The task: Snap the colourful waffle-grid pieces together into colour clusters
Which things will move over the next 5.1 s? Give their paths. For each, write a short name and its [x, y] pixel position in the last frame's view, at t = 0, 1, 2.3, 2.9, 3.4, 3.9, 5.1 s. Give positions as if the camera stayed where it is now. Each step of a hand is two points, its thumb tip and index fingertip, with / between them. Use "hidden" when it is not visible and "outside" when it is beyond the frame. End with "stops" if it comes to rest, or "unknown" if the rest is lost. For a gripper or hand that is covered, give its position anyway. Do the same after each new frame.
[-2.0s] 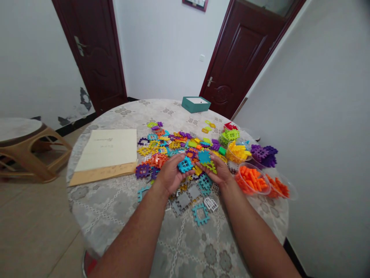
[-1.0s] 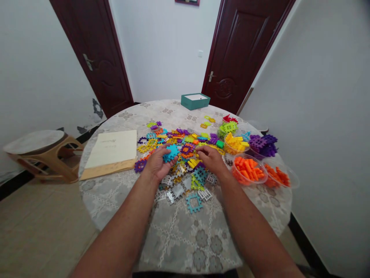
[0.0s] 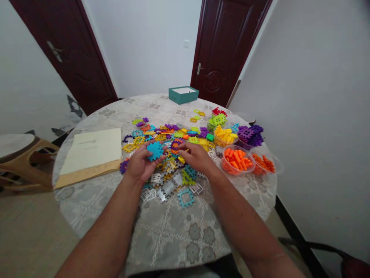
stack of blue waffle pieces: [155, 151] [139, 146] [124, 146] [133, 147] [133, 146] [132, 148] [148, 152]
pile of colourful waffle pieces: [172, 154] [172, 154] [160, 157] [159, 158] [160, 156] [158, 160] [158, 160]
left hand: [154, 155]/[154, 141] [138, 150]/[136, 137] [123, 149]/[121, 140] [131, 149]/[129, 138] [125, 143]/[130, 138] [127, 143]/[131, 139] [152, 152]/[151, 141]
right hand: [178, 153]/[175, 152] [197, 168]/[198, 164] [166, 155]/[168, 154] [178, 160]/[177, 159] [159, 148]/[165, 144] [163, 149]/[166, 146] [154, 145]/[156, 149]

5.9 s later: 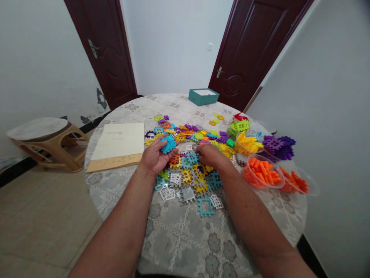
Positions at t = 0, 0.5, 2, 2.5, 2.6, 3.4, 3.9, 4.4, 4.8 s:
pile of colourful waffle pieces: [188, 158] [189, 156] [188, 158] [187, 157] [187, 157] [187, 158] [192, 154] stops
left hand: [169, 142]/[168, 134] [164, 136]/[170, 137] [163, 142]/[165, 136] [161, 142]/[164, 136] [160, 142]/[163, 137] [162, 142]/[165, 136] [164, 142]/[168, 137] [165, 144]/[169, 132] [161, 145]/[166, 131]
right hand: [202, 157]/[196, 155] [205, 144]/[204, 144] [194, 162]/[191, 156] [196, 154]/[193, 147] [196, 156]/[192, 149] [205, 145]/[201, 142] [190, 171]/[190, 169] [193, 165]/[193, 166] [196, 163]/[195, 165]

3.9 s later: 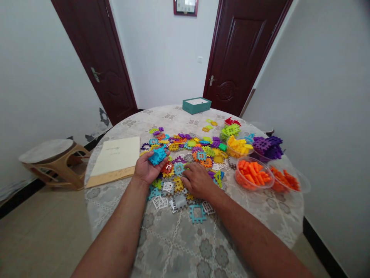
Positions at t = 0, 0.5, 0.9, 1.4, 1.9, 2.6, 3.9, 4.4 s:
stack of blue waffle pieces: [158, 156] [159, 155] [155, 156] [155, 155] [156, 155] [133, 152] [119, 158] [120, 159]
pile of colourful waffle pieces: [182, 162] [184, 161] [183, 161] [185, 159] [186, 159] [184, 161] [174, 163] [175, 160]
left hand: [155, 154]/[159, 148] [156, 155]/[161, 143] [151, 156]/[157, 142] [150, 156]/[156, 142] [153, 153]/[159, 141] [129, 148]/[134, 139] [114, 155]/[118, 147] [114, 155]/[119, 149]
right hand: [182, 178]/[183, 176] [185, 172]/[186, 174] [188, 170]/[188, 173] [178, 181]/[176, 170] [177, 182]/[179, 170] [161, 217]/[153, 198] [152, 214]/[146, 199] [160, 187]/[159, 176]

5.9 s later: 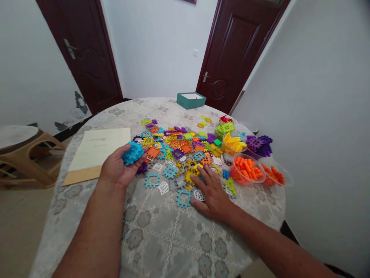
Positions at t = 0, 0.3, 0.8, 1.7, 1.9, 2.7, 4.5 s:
stack of blue waffle pieces: [133, 153] [132, 153] [134, 153] [139, 150] [145, 154] stops
yellow ridged block: hidden [187, 160] [188, 160] [188, 160] [188, 160] [188, 160] [236, 131]
light blue square frame piece: [184, 198] [171, 183] [164, 184] [167, 183] stops
white arched window piece: [199, 195] [184, 185] hidden hidden hidden [183, 187] [183, 187]
left hand: [132, 148]/[131, 145] [132, 147]/[133, 144] [134, 146]/[137, 143] [145, 148]/[141, 141] [150, 153]/[146, 144] [143, 158]/[143, 145] [148, 154]/[145, 144]
right hand: [192, 201]/[191, 177] [176, 189]/[180, 169] [165, 195]/[162, 184] [176, 182]/[177, 172] [179, 176]/[177, 168] [197, 157]/[195, 151] [244, 133]/[242, 128]

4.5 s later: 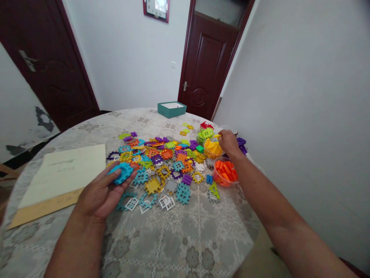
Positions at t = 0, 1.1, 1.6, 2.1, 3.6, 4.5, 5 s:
stack of blue waffle pieces: [122, 172] [169, 155] [226, 125] [222, 139] stops
pile of colourful waffle pieces: [162, 164] [162, 164] [162, 164] [162, 164] [162, 164] [158, 166] [156, 170]
left hand: [127, 172]/[123, 162] [147, 170]/[147, 159] unknown
right hand: [224, 138]/[221, 134] [175, 158]/[175, 146] [227, 127]/[227, 122] [230, 127]/[228, 122] [186, 186]/[185, 181] [174, 187]/[169, 181] [152, 165]/[148, 158]

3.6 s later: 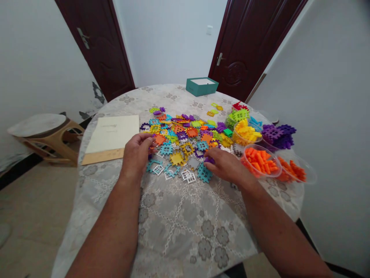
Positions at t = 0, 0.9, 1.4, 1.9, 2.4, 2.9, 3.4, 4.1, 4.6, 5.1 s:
small bunch of blue waffle pieces: hidden hidden hidden hidden hidden hidden [177, 127] [135, 139] [138, 139] [142, 141]
pile of colourful waffle pieces: [182, 141] [179, 140] [177, 144] [174, 143] [174, 142] [174, 141] [168, 142] [176, 143] stops
left hand: [153, 140]/[151, 136] [147, 156]/[148, 145] [152, 156]/[156, 149] [156, 155]/[159, 148] [156, 155]/[158, 150] [155, 154]/[158, 146] [153, 145]/[152, 137] [137, 135]/[137, 137] [138, 138]/[139, 133] [142, 141]/[143, 134]
right hand: [206, 165]/[204, 160] [193, 163]/[189, 157] [174, 139]/[171, 132] [181, 140]/[183, 140] [179, 134]/[183, 137] [171, 133]/[179, 131] [180, 128]/[181, 130] [170, 133]/[166, 131] [171, 138]/[171, 133] [183, 130]/[184, 136]

